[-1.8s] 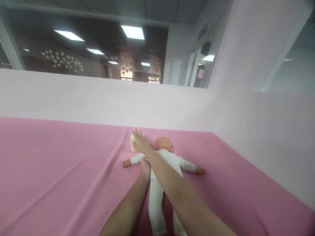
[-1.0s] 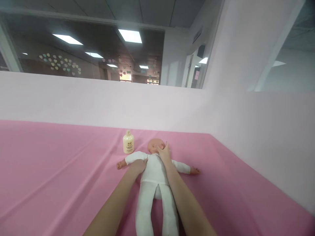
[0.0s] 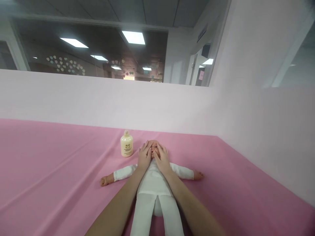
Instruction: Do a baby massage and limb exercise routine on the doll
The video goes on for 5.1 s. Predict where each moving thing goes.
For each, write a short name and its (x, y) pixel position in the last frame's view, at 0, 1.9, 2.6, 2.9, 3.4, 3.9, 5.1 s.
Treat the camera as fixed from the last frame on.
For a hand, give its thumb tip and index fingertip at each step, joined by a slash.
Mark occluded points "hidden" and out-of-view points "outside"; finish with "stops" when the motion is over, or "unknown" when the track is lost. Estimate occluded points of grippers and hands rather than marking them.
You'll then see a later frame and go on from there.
left hand: (150, 148)/(152, 142) (148, 144)/(149, 141) (147, 144)/(149, 141) (155, 148)/(151, 140) (151, 146)/(148, 140) (154, 147)/(151, 140) (156, 156)/(151, 142)
right hand: (155, 152)/(157, 143) (164, 146)/(162, 142) (165, 147)/(161, 147) (159, 150)/(163, 144) (158, 150)/(163, 143) (164, 147)/(163, 143) (157, 156)/(163, 145)

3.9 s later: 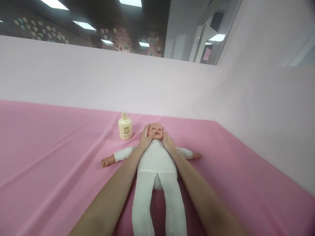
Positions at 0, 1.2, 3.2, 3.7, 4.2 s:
left hand: (154, 130)/(150, 124) (156, 139)/(151, 125) (170, 160)/(170, 152) (158, 160)/(153, 148) (162, 173)/(166, 161)
right hand: (164, 130)/(163, 127) (157, 139)/(163, 129) unknown

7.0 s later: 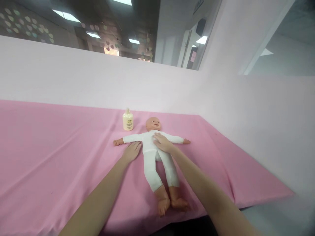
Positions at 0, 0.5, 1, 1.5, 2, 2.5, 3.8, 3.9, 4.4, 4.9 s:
left hand: (140, 144)/(142, 143) (138, 138)/(132, 136) (138, 133)/(134, 131) (142, 141)/(148, 134) (141, 133)/(136, 131) (140, 135)/(135, 130) (141, 134)/(135, 130) (142, 133)/(137, 129) (144, 138)/(146, 133) (144, 138)/(144, 132)
right hand: (153, 139)/(151, 135) (173, 147)/(170, 147) (175, 133)/(182, 127) (170, 140)/(165, 134) (172, 134)/(176, 129) (171, 135)/(175, 128) unknown

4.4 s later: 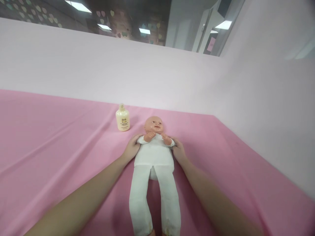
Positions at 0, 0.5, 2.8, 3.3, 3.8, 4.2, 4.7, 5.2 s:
left hand: (141, 142)/(145, 135) (141, 141)/(143, 134) (142, 138)/(140, 129) (142, 141)/(146, 132) (143, 139)/(142, 132) stops

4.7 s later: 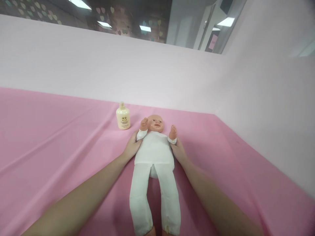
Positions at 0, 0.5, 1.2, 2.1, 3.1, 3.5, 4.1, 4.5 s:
left hand: (144, 138)/(143, 131) (144, 138)/(143, 131) (142, 139)/(145, 131) (140, 133)/(138, 130) (145, 138)/(146, 130) (144, 139)/(145, 131) (143, 141)/(146, 137) (142, 142)/(148, 138)
right hand: (169, 141)/(168, 137) (169, 141)/(168, 136) (170, 141)/(168, 134) (175, 138)/(174, 132) (170, 142)/(166, 135) (170, 143)/(167, 135) (171, 146)/(168, 140) (168, 144)/(164, 140)

